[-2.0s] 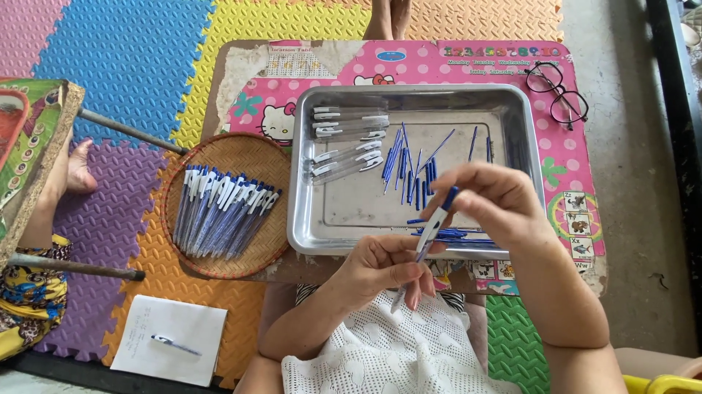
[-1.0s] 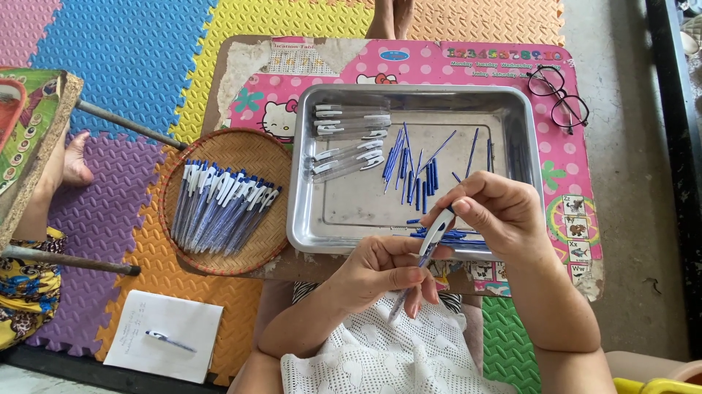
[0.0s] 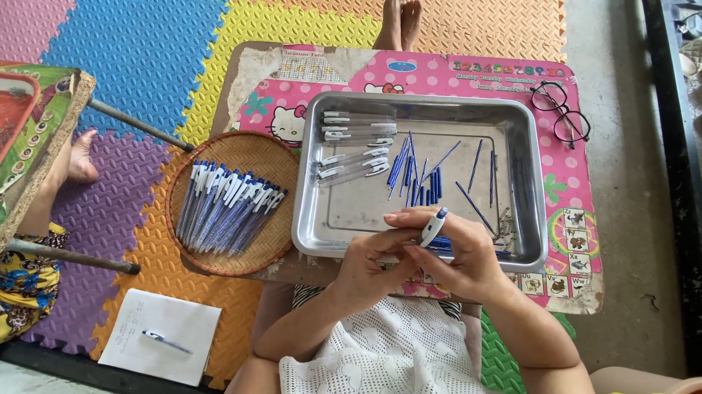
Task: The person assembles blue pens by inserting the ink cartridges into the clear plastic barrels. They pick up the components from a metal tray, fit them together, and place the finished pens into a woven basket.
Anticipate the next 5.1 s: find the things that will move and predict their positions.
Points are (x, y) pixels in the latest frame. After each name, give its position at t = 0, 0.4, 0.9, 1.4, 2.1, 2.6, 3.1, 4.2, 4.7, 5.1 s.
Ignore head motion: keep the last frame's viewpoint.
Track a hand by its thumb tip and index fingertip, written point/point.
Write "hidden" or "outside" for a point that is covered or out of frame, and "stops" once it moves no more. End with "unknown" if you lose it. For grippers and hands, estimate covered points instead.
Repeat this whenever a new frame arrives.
blue pen with white clip: (424, 241) (429, 244) (429, 241) (253, 185) (183, 195) hidden hidden hidden hidden hidden
thin blue ink cartridge: (442, 160) (442, 160) (442, 160) (442, 160) (442, 160) (442, 160) (437, 167) (525, 255) (505, 259) (492, 254)
left hand: (422, 260)/(427, 235) (422, 255)/(432, 237) (428, 252)/(438, 242) (251, 197)/(248, 185) (182, 187)/(178, 177) (189, 184)/(176, 170) (304, 173)/(306, 156) (404, 232)/(398, 227) (421, 250)/(427, 237) (424, 245)/(430, 240)
right hand: (410, 248)/(401, 218) (475, 215)/(425, 246) (434, 242)/(430, 220) (464, 220)/(475, 182) (464, 219)/(465, 196) (458, 202)/(452, 189) (448, 159)/(449, 162) (514, 249)/(513, 243) (514, 268)/(519, 259) (496, 261)/(501, 259)

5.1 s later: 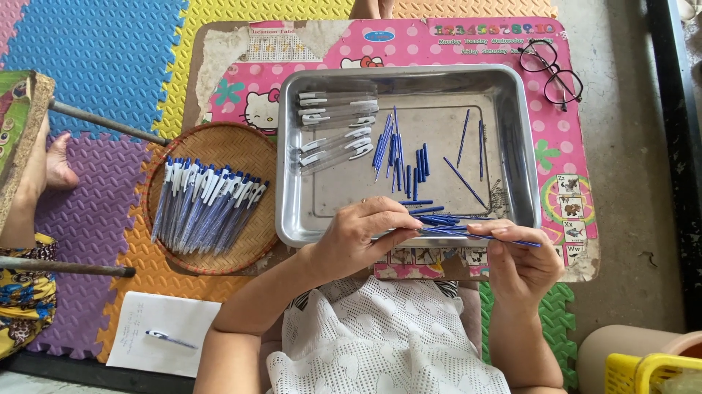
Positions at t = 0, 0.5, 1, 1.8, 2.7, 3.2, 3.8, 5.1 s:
clear pen barrel with white clip: (337, 161) (337, 161) (348, 158) (399, 208) (360, 234) (351, 223) (354, 223) (396, 256)
thin blue ink cartridge: (485, 236) (443, 219) (486, 213) (493, 204) hidden hidden hidden hidden
short blue pen plunger: hidden hidden hidden hidden hidden (420, 164) (435, 177) (430, 215)
left hand: (413, 231)/(419, 226) (443, 243)/(442, 233) (338, 164)/(346, 155) (379, 210)/(398, 201) (354, 250)/(365, 226) (350, 238)/(355, 215) (349, 239)/(357, 214) (384, 280)/(399, 250)
right hand: (491, 242)/(496, 239) (461, 222)/(455, 216) (502, 214)/(495, 203) (513, 210)/(510, 201) (385, 224)/(373, 200) (432, 160)/(422, 155) (439, 182)/(433, 158) (427, 223)/(417, 219)

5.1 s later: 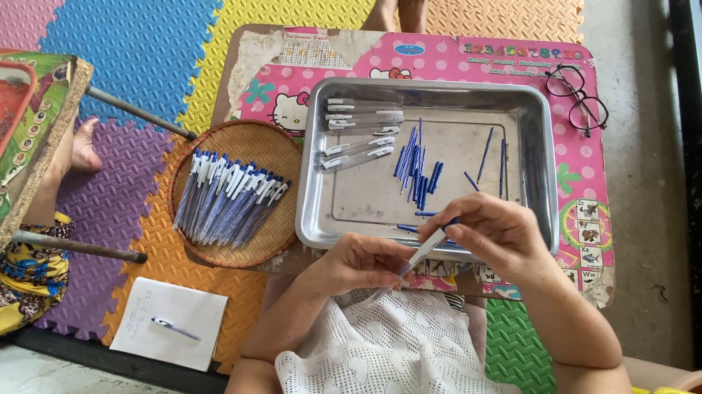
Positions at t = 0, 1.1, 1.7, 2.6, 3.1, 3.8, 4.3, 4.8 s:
clear pen barrel with white clip: (414, 260) (437, 224) (431, 223) (426, 220) (426, 223) (428, 225) (226, 175) (182, 197)
left hand: (397, 284)/(414, 256) (417, 250)/(426, 233) (410, 233)/(417, 220) (410, 232)/(412, 217) (409, 234)/(412, 220) (405, 238)/(411, 222) (224, 193)/(221, 182) (186, 190)/(175, 177)
right hand: (447, 230)/(437, 226) (424, 234)/(433, 191) (478, 195)/(433, 209) (434, 212)/(431, 188) (498, 211)/(432, 187) (437, 219)/(428, 203) (453, 217)/(440, 185) (448, 217)/(437, 187)

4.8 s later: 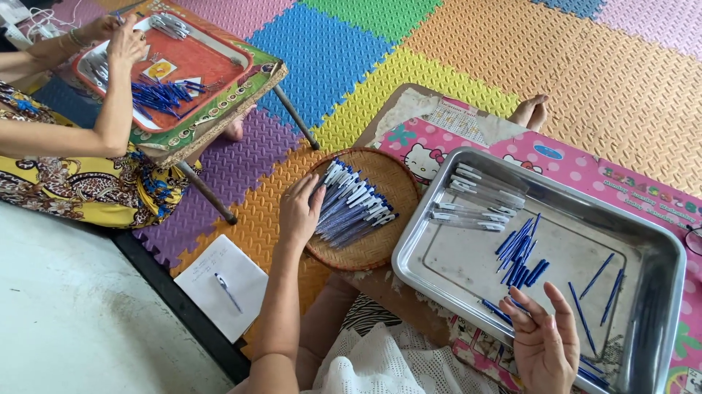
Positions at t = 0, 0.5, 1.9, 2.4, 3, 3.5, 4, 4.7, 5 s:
bunch of finished blue pens: (348, 206) (356, 206) (366, 203) (375, 191) (375, 192) (373, 188) stops
left hand: (323, 188)/(317, 175) (354, 205)/(335, 168) (365, 245)/(355, 184) (378, 230)/(368, 175) (367, 243)/(373, 185) (381, 231)/(394, 195) (365, 216)/(404, 200) (372, 222)/(411, 199) (381, 265)/(391, 243)
right hand: (549, 319)/(545, 286) (543, 319)/(537, 289) (529, 318)/(520, 296) (526, 318)/(515, 299) (525, 319)/(514, 299) (525, 320)/(514, 300) (524, 320)/(513, 300) (478, 331)/(487, 309) (470, 332)/(477, 310)

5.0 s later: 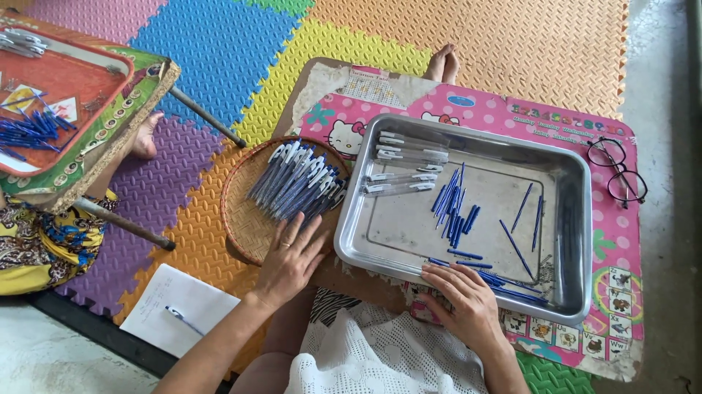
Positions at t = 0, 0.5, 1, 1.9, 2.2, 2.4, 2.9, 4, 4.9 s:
thin blue ink cartridge: hidden hidden hidden (479, 200) (531, 229) (520, 228) (460, 198) (540, 266) (534, 289)
left hand: (324, 255)/(328, 230) (311, 243)/(335, 225) (381, 220)/(394, 198) (483, 203)/(475, 206) (500, 227)/(507, 207) (475, 225)/(487, 214) (445, 265)/(449, 256) (430, 271)/(428, 260) (461, 282)/(468, 276)
right hand: (419, 296)/(421, 274) (425, 288)/(422, 276) (452, 315)/(447, 310) (482, 317)/(478, 319) (500, 281)/(497, 263) (494, 253)/(485, 240) (471, 202)/(469, 190) (539, 270)/(542, 262) (535, 293)/(539, 289)

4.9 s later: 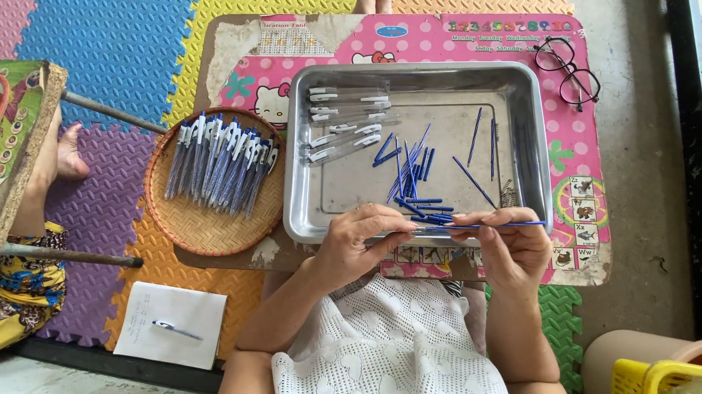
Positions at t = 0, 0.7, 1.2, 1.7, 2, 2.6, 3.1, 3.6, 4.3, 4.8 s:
thin blue ink cartridge: (485, 225) (484, 215) (486, 210) (489, 196) (484, 205) (426, 222) (387, 213) hidden hidden hidden
clear pen barrel with white clip: hidden (352, 143) (353, 138) (392, 192) (393, 205) (369, 238) (361, 244) (369, 237) (369, 233) (378, 207)
short blue pen plunger: hidden hidden hidden hidden hidden hidden hidden hidden (431, 165) (443, 176)
left hand: (410, 237)/(414, 229) (347, 161)/(353, 150) (344, 161)/(364, 133) (375, 195)/(399, 183) (377, 211)/(400, 198) (362, 249)/(376, 236) (359, 250)/(375, 226) (372, 244)/(388, 225) (372, 239)/(387, 221) (382, 213)/(389, 183)
right hand: (487, 228)/(492, 223) (505, 217)/(499, 208) (495, 212)/(492, 206) (495, 200)/(498, 194) (478, 210)/(476, 202) (417, 229)/(412, 228) (390, 219)/(400, 168) (449, 215)/(431, 190) (441, 165)/(434, 158) (452, 201)/(434, 185)

